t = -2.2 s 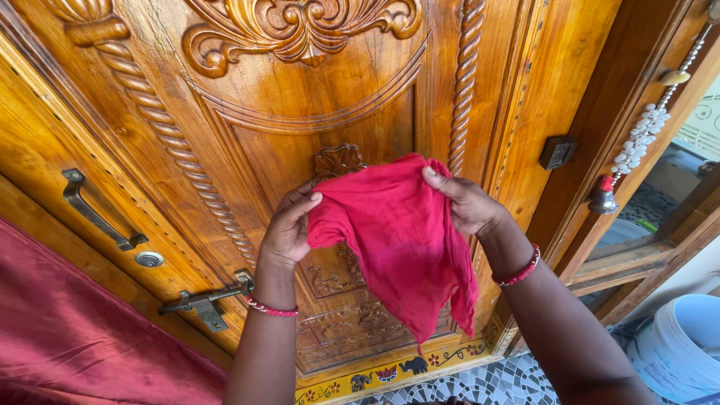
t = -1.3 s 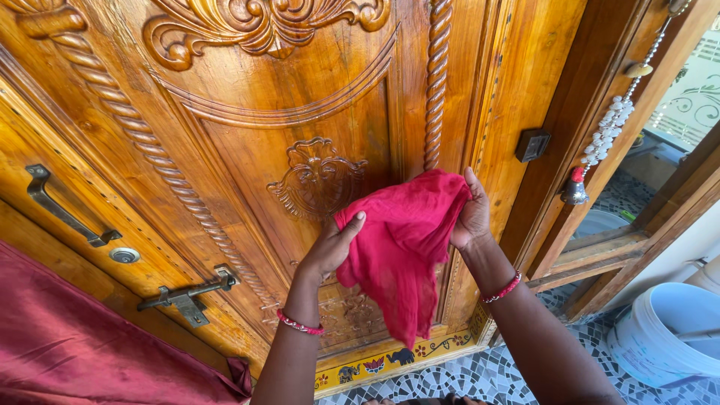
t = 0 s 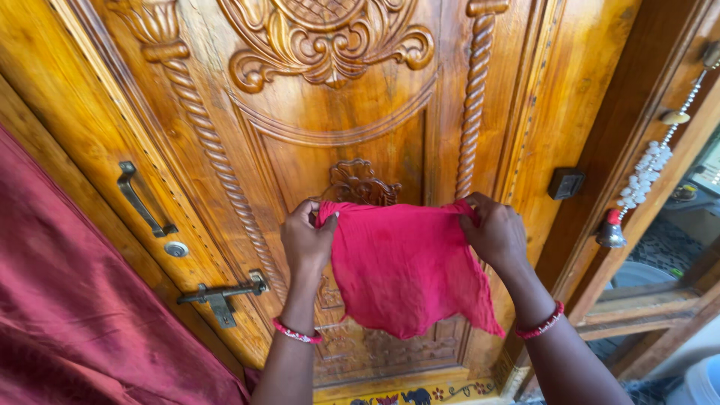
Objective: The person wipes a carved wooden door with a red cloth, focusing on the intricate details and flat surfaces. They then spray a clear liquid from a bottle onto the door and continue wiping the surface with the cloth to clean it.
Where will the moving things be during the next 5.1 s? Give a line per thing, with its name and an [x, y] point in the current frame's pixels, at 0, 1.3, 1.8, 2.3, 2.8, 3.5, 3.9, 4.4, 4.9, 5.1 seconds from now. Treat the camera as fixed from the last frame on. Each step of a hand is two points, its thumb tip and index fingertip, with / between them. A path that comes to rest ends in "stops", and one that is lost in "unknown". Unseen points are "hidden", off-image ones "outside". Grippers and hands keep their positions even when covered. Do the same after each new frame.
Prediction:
red cloth: [405, 262] outside outside [197, 59] [211, 112] [226, 119] [199, 21] outside outside outside
left hand: [333, 216]/[326, 214] outside outside [224, 64]/[214, 26] [235, 118]/[227, 87] [254, 121]/[242, 90] [229, 12]/outside outside outside outside
right hand: [465, 221]/[470, 206] outside outside [173, 78]/[201, 4] [188, 131]/[210, 67] [199, 142]/[213, 71] [164, 41]/outside outside outside outside

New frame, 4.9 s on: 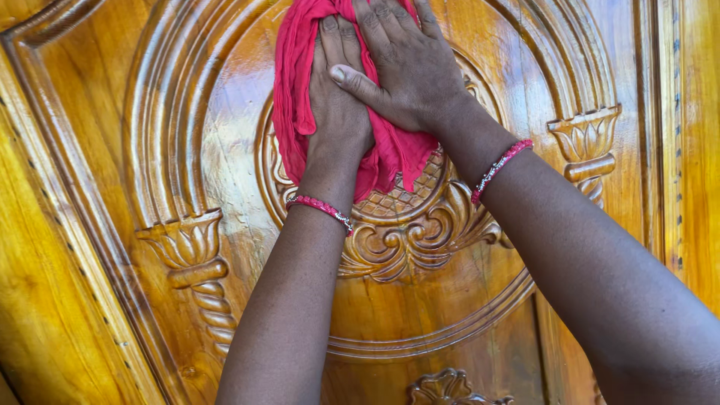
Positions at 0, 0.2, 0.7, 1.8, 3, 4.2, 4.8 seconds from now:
red cloth: [354, 96] [384, 88] [456, 106] [517, 227] [490, 304] [385, 348] [309, 355]
left hand: [368, 63]/[345, 18] [398, 63]/[378, 12] [472, 81]/[458, 32] [518, 230]/[509, 190] [496, 323]/[499, 281] [395, 350]/[392, 313] [314, 370]/[323, 329]
right hand: [338, 74]/outside [374, 65]/outside [463, 85]/[493, 15] [532, 251]/[543, 172] [490, 340]/[532, 273] [374, 395]/[407, 309] [289, 404]/[343, 320]

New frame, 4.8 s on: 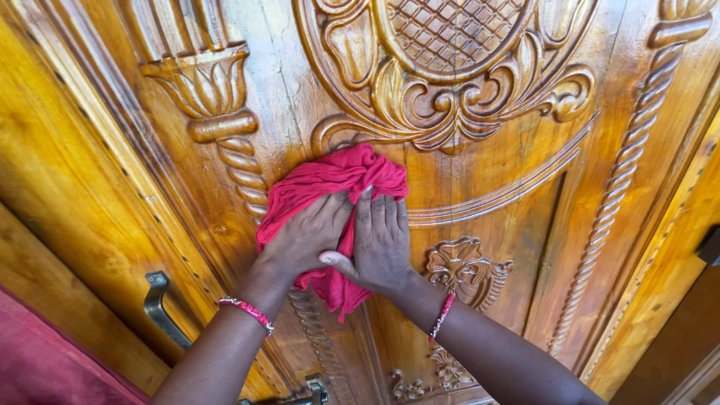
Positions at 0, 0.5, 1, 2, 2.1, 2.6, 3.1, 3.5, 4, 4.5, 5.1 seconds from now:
red cloth: [335, 219] [373, 232] [440, 222] [514, 185] [491, 194] [408, 211] [360, 213] [392, 210] [516, 166] [556, 157] [544, 184]
left hand: [338, 234]/[348, 197] [385, 260]/[391, 213] [449, 252]/[451, 204] [523, 180]/[498, 155] [504, 187]/[479, 165] [428, 213]/[404, 181] [368, 246]/[353, 190] [386, 253]/[393, 196] [521, 189]/[525, 153] [572, 180]/[564, 141] [551, 208]/[542, 164]
right hand: [321, 259]/[371, 189] [375, 273]/[415, 209] [450, 264]/[482, 196] [516, 251]/[497, 167] [492, 260]/[471, 177] [394, 274]/[384, 190] [331, 261]/[353, 181] [380, 250]/[417, 187] [521, 195]/[554, 137] [583, 189]/[571, 137] [548, 204]/[565, 151]

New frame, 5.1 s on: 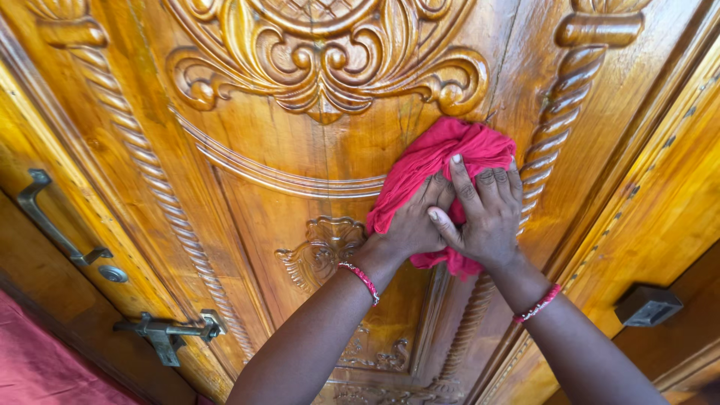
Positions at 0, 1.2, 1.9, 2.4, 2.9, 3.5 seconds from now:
red cloth: [444, 189] [229, 178] outside outside outside outside
left hand: [460, 219]/[459, 169] [266, 188]/[236, 139] outside outside outside outside
right hand: [429, 210]/[456, 157] [198, 206]/[187, 130] outside unknown

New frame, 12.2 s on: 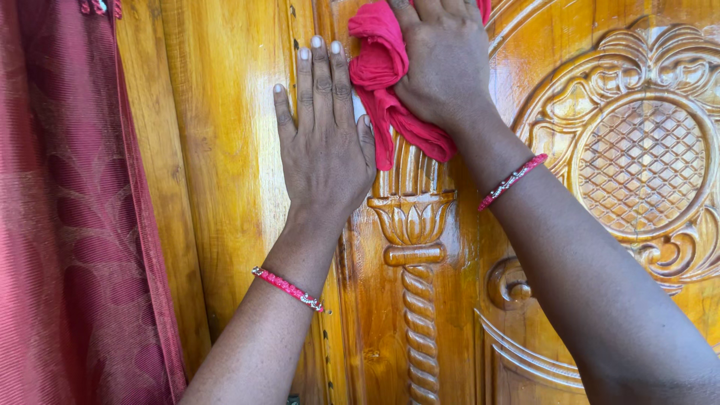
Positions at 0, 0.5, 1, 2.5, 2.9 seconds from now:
red cloth: [407, 62] [383, 112] [359, 160] [377, 325] [362, 204]
left hand: [369, 116]/[331, 48] [359, 151]/[297, 90] [370, 204]/[298, 123] [339, 230]/[304, 165] [327, 237]/[303, 166]

